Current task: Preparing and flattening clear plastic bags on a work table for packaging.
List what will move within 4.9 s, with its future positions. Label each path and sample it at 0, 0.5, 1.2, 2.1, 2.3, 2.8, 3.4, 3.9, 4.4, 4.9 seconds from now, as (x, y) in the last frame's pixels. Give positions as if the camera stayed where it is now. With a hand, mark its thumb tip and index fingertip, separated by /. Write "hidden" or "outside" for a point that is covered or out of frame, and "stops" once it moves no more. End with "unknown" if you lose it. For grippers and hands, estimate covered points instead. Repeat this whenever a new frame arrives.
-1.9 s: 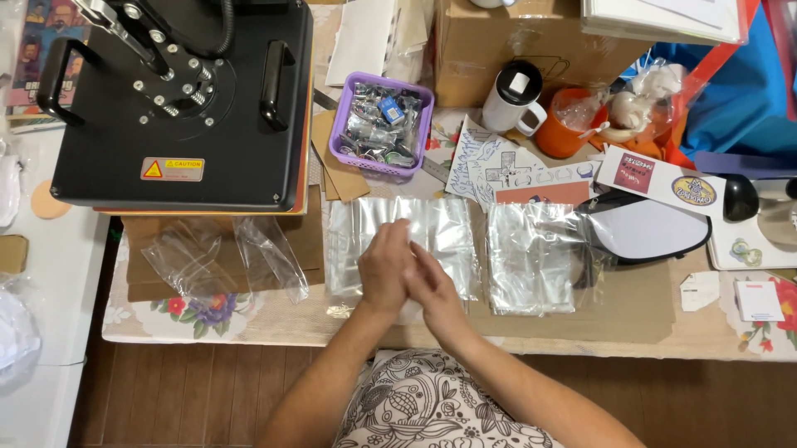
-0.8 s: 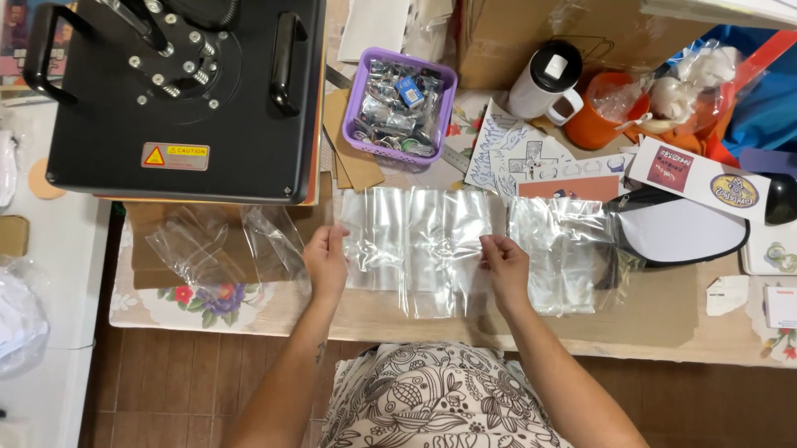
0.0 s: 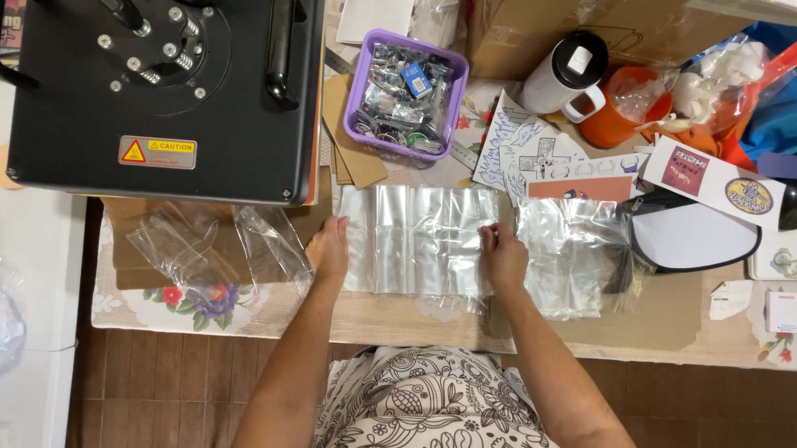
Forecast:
clear plastic bag: (579, 256) (579, 256) (579, 256) (579, 256) (579, 256) (579, 256) (572, 258) (605, 265) (557, 274) (347, 238)
left hand: (348, 219)/(340, 229) (350, 219)/(339, 230) (354, 217)/(348, 211) (408, 232)/(389, 195) (402, 227)/(378, 194) (526, 280)/(521, 258) (541, 276)/(518, 261) (575, 282)/(549, 253) (525, 255)/(524, 236) (341, 242)/(346, 241)
right hand: (482, 228)/(487, 235) (495, 227)/(499, 217) (409, 244)/(423, 209) (439, 241)/(465, 204) (443, 243)/(475, 206) (596, 281)/(636, 271) (600, 284)/(605, 282) (638, 281)/(654, 268) (546, 360)/(544, 327) (467, 289)/(457, 269)

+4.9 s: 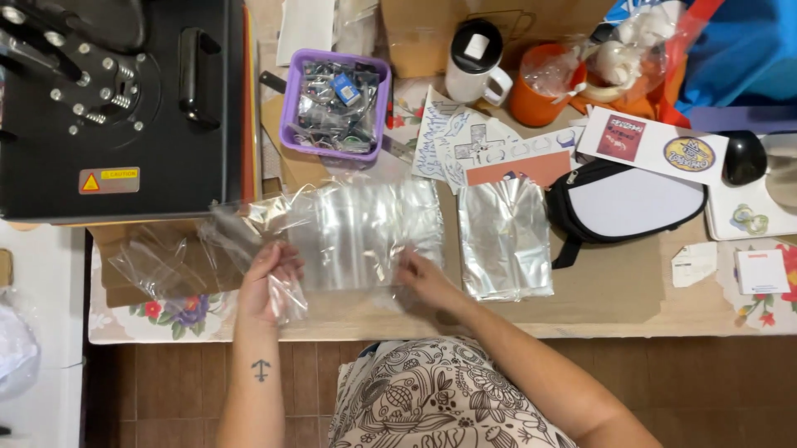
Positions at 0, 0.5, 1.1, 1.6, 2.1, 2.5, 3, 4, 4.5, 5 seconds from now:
clear plastic bag: (280, 243) (357, 247) (364, 239) (357, 243) (361, 244) stops
left hand: (276, 247)/(281, 246) (304, 241)/(307, 242) (306, 242)/(305, 238) (308, 245)/(301, 235) (305, 248)/(299, 236) (308, 247)/(299, 234) (307, 242)/(297, 230) (306, 249)/(285, 224) (324, 234)/(316, 206) (358, 237)/(348, 208)
right hand: (393, 279)/(388, 262) (409, 234)/(405, 238) (436, 226)/(438, 224) (413, 239)/(417, 242) (404, 235)/(422, 230) (413, 226)/(427, 219) (408, 223)/(419, 215) (427, 230)/(443, 200) (398, 223)/(394, 192) (366, 236)/(377, 202)

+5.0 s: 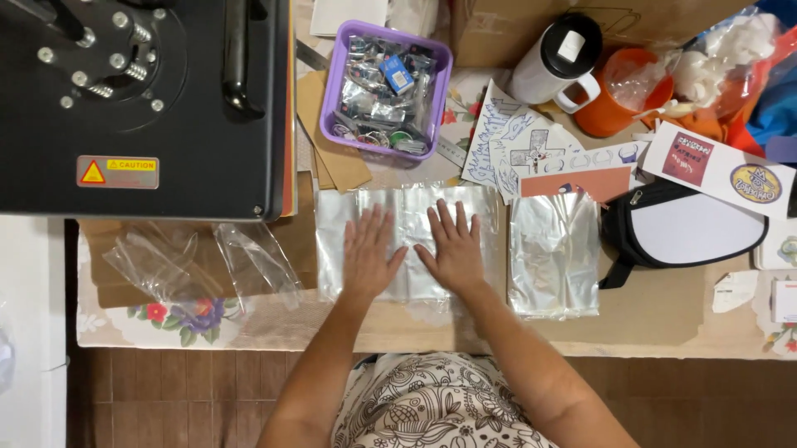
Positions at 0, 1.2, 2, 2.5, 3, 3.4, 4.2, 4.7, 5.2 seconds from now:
stack of clear plastic bags: (554, 254) (549, 257) (560, 263) (569, 288) (550, 310) (521, 298) (509, 295) (516, 296) (515, 293)
left hand: (405, 247)/(395, 213) (529, 282)/(507, 261) (552, 284)/(538, 271) (551, 310)/(556, 279) (515, 328)/(524, 313) (496, 321)/(503, 283) (519, 289)/(523, 285) (531, 282)/(543, 282) (547, 301)/(535, 297)
right hand: (415, 246)/(429, 209) (577, 286)/(603, 273) (602, 292)/(605, 278) (637, 302)/(589, 294) (677, 316)/(559, 287) (543, 308)/(532, 284) (493, 306)/(508, 286) (505, 301)/(517, 280) (526, 300)/(523, 297)

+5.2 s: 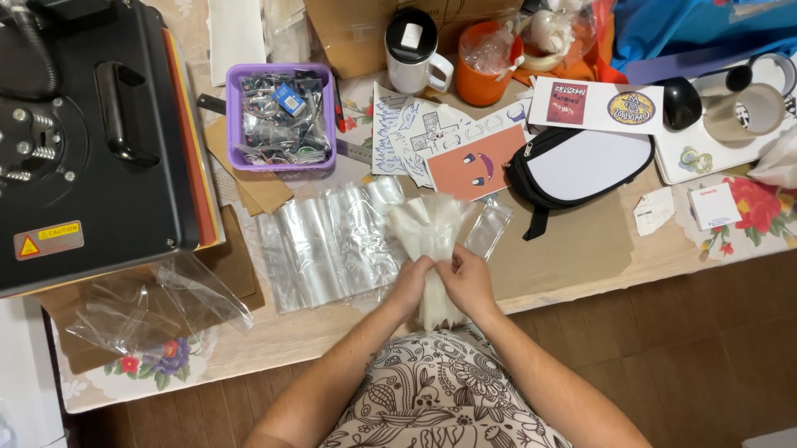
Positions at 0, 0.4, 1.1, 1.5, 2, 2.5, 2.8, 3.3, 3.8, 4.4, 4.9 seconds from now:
stack of clear plastic bags: (432, 259) (431, 252) (324, 258) (336, 254) (336, 252) (334, 245) (342, 249) (340, 249) (309, 252) stops
left hand: (446, 256)/(445, 257) (430, 256)/(422, 236) (262, 287)/(258, 274) (279, 274)/(267, 252) (279, 274)/(269, 252) (288, 269)/(275, 247) (290, 269)/(277, 244) (287, 264)/(277, 242) (263, 235)/(277, 235) (306, 243)/(296, 237) (310, 245)/(294, 239)
right hand: (438, 262)/(438, 260) (448, 250)/(445, 263) (384, 220)/(383, 225) (396, 229)/(403, 222) (392, 220)/(397, 209) (340, 235)/(326, 211) (343, 257)/(347, 225) (341, 253)/(338, 233) (279, 269)/(303, 240) (294, 264)/(300, 253) (305, 262)/(310, 258)

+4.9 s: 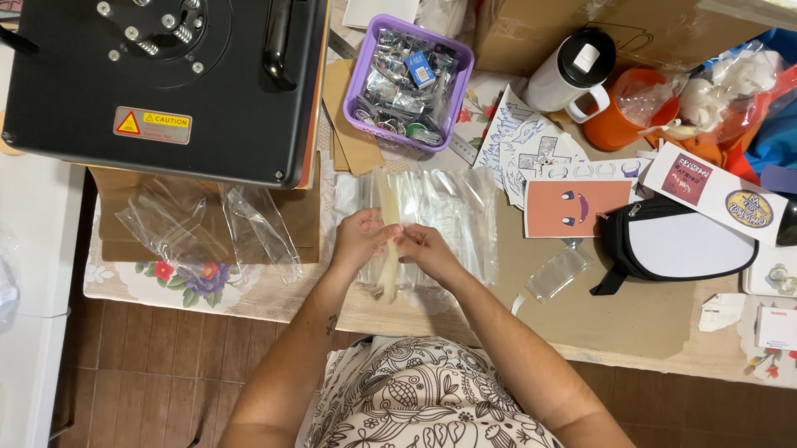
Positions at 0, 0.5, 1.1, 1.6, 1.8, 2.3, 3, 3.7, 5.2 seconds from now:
stack of clear plastic bags: (398, 234) (401, 235) (413, 233) (418, 232) (415, 231) stops
left hand: (400, 227)/(377, 213) (389, 231)/(378, 214) (349, 233)/(345, 214) (363, 237)/(346, 214) (363, 233)/(346, 210) (358, 232)/(339, 210) (436, 242)/(434, 208) (394, 230)/(373, 193) (354, 291)/(355, 286)
right hand: (390, 242)/(391, 238) (399, 240)/(400, 239) (457, 232)/(460, 231) (475, 232)/(500, 202) (419, 242)/(419, 213) (401, 252)/(420, 213) (411, 254)/(409, 221) (429, 251)/(458, 213) (372, 193)/(383, 170)

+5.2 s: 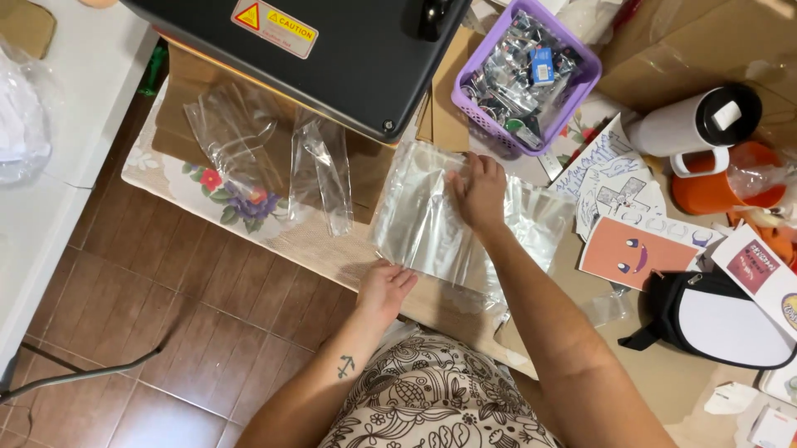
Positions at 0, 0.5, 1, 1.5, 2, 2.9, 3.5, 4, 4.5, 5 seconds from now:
left hand: (400, 266)/(397, 260) (399, 261)/(386, 256) (402, 254)/(400, 256) (385, 249)/(382, 242) (396, 237)/(394, 225) (435, 233)/(422, 216) (449, 249)/(453, 247) (407, 220)/(381, 200) (412, 218)/(405, 205) (401, 209)/(402, 203)
right hand: (449, 175)/(467, 156) (440, 177)/(459, 151) (399, 275)/(410, 229) (448, 248)/(460, 225) (444, 255)/(452, 233) (450, 250)/(452, 227) (457, 247)/(458, 229) (446, 232)/(449, 237) (445, 235)/(450, 248) (409, 232)/(418, 244)

